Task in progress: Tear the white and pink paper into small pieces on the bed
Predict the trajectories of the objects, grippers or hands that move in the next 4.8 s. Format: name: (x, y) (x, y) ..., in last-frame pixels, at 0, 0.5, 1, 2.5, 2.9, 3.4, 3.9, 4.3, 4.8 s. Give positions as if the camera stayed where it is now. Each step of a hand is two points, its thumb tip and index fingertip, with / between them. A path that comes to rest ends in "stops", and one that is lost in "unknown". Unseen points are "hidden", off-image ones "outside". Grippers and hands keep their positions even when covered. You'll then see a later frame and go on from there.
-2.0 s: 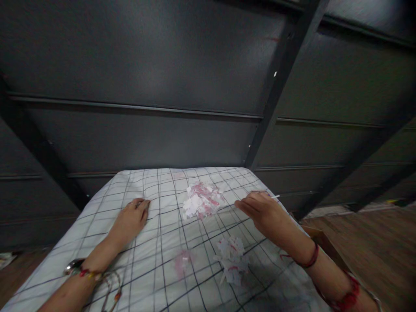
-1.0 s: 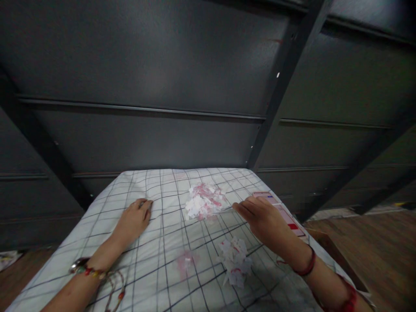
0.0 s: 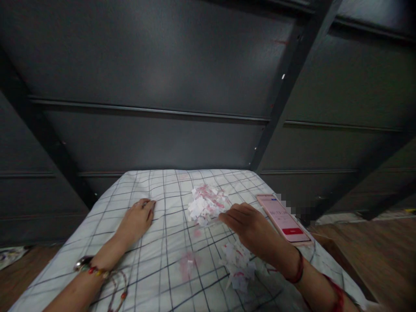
white slotted paper card: (218, 218) (216, 223) (221, 215) (204, 222) (219, 226) (221, 231) (230, 235) (224, 240) (235, 220)
small pink paper scrap: (198, 232) (198, 235) (199, 234) (198, 236) (199, 243) (198, 252) (196, 253) hidden hidden
right hand: (231, 220)/(219, 221) (227, 226)/(219, 224) (234, 217)/(225, 217) (212, 225)/(206, 223) (232, 228)/(225, 226) (235, 233)/(225, 232) (248, 235)/(237, 233) (238, 242)/(230, 242) (250, 218)/(239, 219)

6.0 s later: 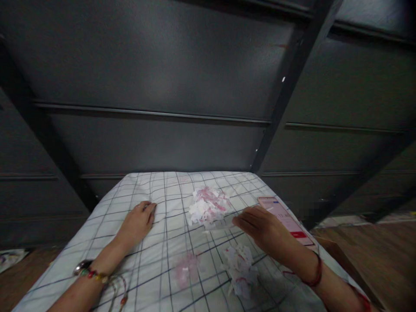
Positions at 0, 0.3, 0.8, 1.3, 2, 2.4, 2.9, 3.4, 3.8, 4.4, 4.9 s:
white slotted paper card: (229, 222) (233, 217) (233, 218) (235, 221) (233, 224) (227, 223) (235, 224) (233, 227) (234, 215) (227, 209) (223, 209)
right hand: (240, 224)/(234, 225) (248, 217)/(237, 219) (247, 218)/(237, 219) (250, 219)/(237, 220) (245, 225)/(236, 225) (238, 222)/(229, 224) (247, 222)/(238, 226) (244, 224)/(238, 227) (255, 214)/(236, 216) (241, 200)/(237, 204) (239, 205)/(220, 205)

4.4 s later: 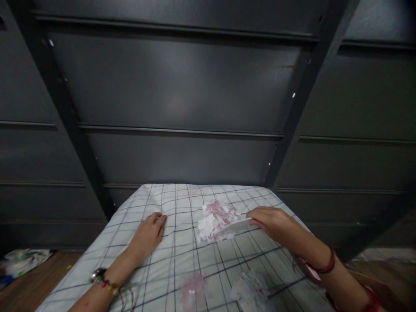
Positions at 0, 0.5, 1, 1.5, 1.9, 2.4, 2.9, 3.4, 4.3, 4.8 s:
white slotted paper card: (237, 227) (233, 228) (229, 230) (227, 239) (239, 235) (246, 237) (246, 237) (250, 239) (242, 234) (247, 239)
right hand: (252, 219)/(248, 223) (250, 224)/(230, 223) (247, 231)/(229, 230) (245, 235)/(235, 240) (256, 230)/(244, 233) (259, 230)/(250, 234) (260, 229)/(253, 233) (261, 234)/(257, 240) (256, 228)/(249, 233) (260, 231)/(254, 238)

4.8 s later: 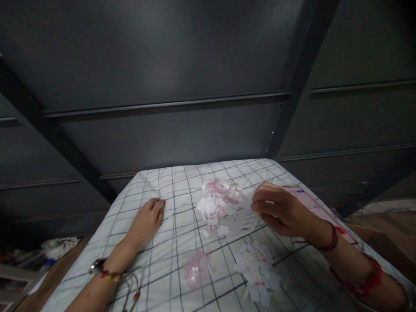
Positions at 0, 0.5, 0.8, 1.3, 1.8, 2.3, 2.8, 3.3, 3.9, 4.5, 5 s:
right hand: (260, 209)/(254, 217) (260, 213)/(254, 222) (255, 219)/(246, 226) (254, 213)/(246, 221) (258, 211)/(250, 218) (261, 210)/(252, 217) (263, 208)/(257, 217) (261, 212)/(254, 220) (260, 217)/(254, 226) (266, 210)/(262, 221) (266, 211)/(262, 222)

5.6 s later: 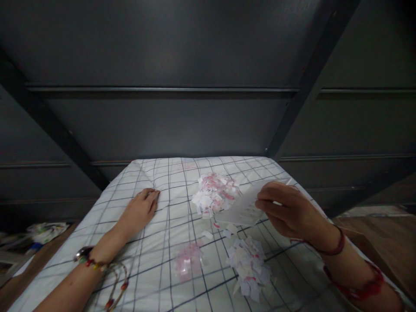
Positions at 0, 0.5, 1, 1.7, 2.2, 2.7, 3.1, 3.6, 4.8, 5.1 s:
white slotted paper card: (249, 208) (252, 209) (255, 214) (240, 219) (247, 227) (245, 215) (244, 211) (238, 213) (230, 210) (227, 194)
right hand: (266, 205)/(260, 216) (269, 205)/(264, 217) (272, 204)/(267, 217) (259, 223)/(247, 232) (264, 224)/(255, 237) (261, 214)/(252, 225) (260, 211)/(251, 221) (254, 217)/(243, 225) (248, 220)/(236, 225) (246, 210)/(229, 207)

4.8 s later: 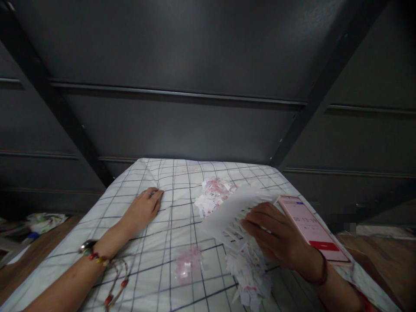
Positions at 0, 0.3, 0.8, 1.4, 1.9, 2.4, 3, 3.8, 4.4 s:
white slotted paper card: (235, 216) (233, 200) (227, 205) (225, 209) (222, 204) (232, 209) (241, 206) (228, 215) (220, 214)
right hand: (252, 227)/(241, 231) (251, 217)/(233, 213) (234, 223)/(222, 221) (232, 224)/(222, 223) (229, 220)/(216, 216) (245, 226)/(235, 227) (248, 220)/(240, 223) (238, 236)/(228, 235) (235, 227)/(225, 227)

